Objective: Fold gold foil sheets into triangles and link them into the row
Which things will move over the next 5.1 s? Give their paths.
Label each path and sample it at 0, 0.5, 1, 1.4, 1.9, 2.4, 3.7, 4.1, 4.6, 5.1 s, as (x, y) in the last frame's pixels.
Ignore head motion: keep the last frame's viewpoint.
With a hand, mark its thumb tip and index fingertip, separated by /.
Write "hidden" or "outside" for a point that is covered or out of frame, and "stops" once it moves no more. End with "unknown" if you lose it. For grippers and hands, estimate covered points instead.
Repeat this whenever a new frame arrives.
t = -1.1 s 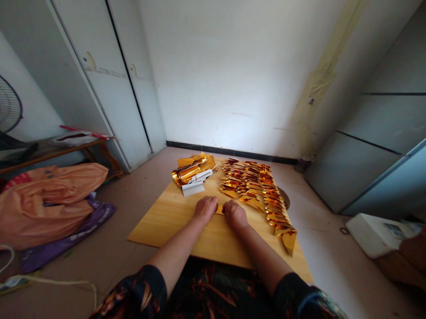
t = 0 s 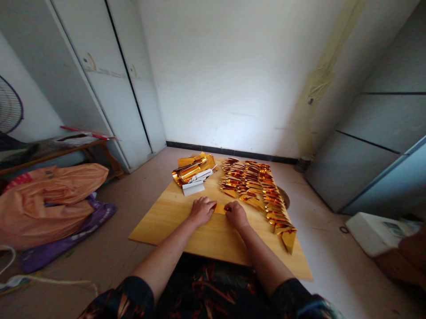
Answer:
left hand: (212, 209)/(217, 203) (207, 209)/(215, 204) (212, 209)/(214, 205) (209, 212)/(211, 214) (211, 221)/(212, 222) (211, 213)/(210, 218) (213, 213)/(213, 213) (211, 214)/(213, 216) (214, 215)/(212, 214) (205, 215)/(213, 215)
right hand: (230, 211)/(225, 210) (232, 212)/(227, 208) (232, 212)/(227, 208) (232, 212)/(229, 212) (230, 219)/(226, 222) (228, 212)/(227, 216) stops

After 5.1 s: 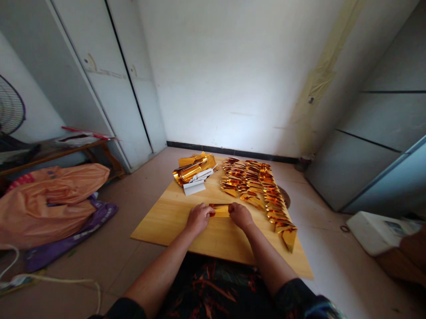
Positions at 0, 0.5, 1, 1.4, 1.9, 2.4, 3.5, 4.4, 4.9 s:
gold foil sheet: (221, 211) (221, 211) (222, 214) (222, 215) (222, 217) (222, 217) (222, 222) stops
left hand: (206, 214)/(214, 214) (212, 215)/(213, 213) (214, 218)/(213, 222) (211, 218)/(213, 207) (213, 219)/(216, 211) (212, 220)/(217, 213) (214, 234)/(219, 224) (217, 219)/(219, 214) (218, 218)/(219, 220)
right hand: (234, 213)/(229, 212) (233, 213)/(230, 212) (233, 216)/(230, 216) (235, 216)/(231, 209) (234, 216)/(230, 215) (233, 220)/(228, 216) (233, 226)/(230, 230) (230, 208)/(226, 205) (230, 216)/(226, 217)

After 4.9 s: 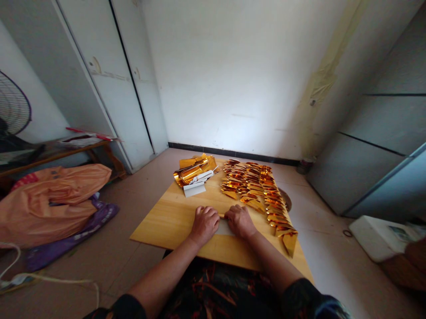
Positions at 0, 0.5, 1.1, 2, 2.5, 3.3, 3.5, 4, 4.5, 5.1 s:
left hand: (218, 220)/(219, 222) (220, 226)/(217, 227) (219, 225)/(219, 223) (215, 225)/(219, 224) (216, 225)/(220, 224) (215, 229)/(223, 229) (217, 230)/(222, 230) (221, 233)/(222, 231) (220, 229)/(222, 229) (215, 221)/(216, 224)
right hand: (230, 218)/(226, 219) (232, 238)/(229, 230) (228, 230)/(226, 235) (229, 225)/(227, 226) (226, 224)/(228, 224) (229, 224)/(228, 224) (232, 224)/(227, 222) (234, 225)/(228, 223) (234, 223)/(227, 221) (225, 231)/(221, 232)

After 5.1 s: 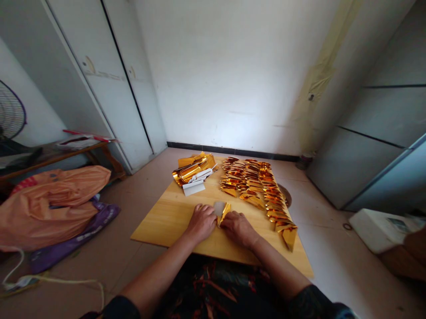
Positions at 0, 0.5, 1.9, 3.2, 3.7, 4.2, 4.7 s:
left hand: (215, 219)/(216, 222) (215, 227)/(221, 227) (213, 231)/(220, 227) (216, 231)/(220, 228) (216, 231)/(219, 228) (219, 227)/(218, 227) (210, 215)/(214, 219)
right hand: (225, 228)/(221, 229) (227, 228)/(222, 227) (223, 219)/(223, 222) (224, 219)/(224, 218) (224, 220)/(224, 218) (229, 216)/(224, 216) (220, 226)/(221, 229)

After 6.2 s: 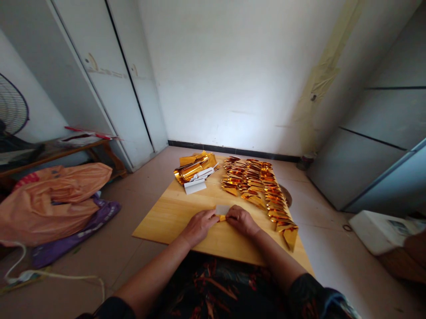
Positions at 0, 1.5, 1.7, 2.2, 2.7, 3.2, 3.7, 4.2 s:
right hand: (228, 218)/(226, 221) (226, 216)/(226, 215) (229, 215)/(226, 213) (228, 216)/(225, 212) (221, 225)/(219, 224) (230, 221)/(225, 217) (225, 216)/(224, 219) (227, 222)/(223, 217)

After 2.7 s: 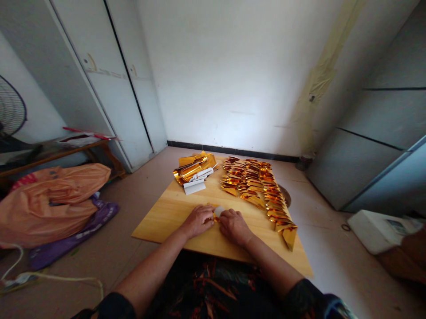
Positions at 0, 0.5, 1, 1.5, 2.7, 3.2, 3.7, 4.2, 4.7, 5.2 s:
right hand: (221, 225)/(219, 224) (229, 221)/(225, 218) (225, 217)/(224, 219) (226, 222)/(223, 217) (221, 218)/(219, 219) (222, 217)/(221, 217) (220, 217)/(219, 214) (220, 216)/(220, 215) (219, 216)/(220, 215) (226, 212)/(223, 209)

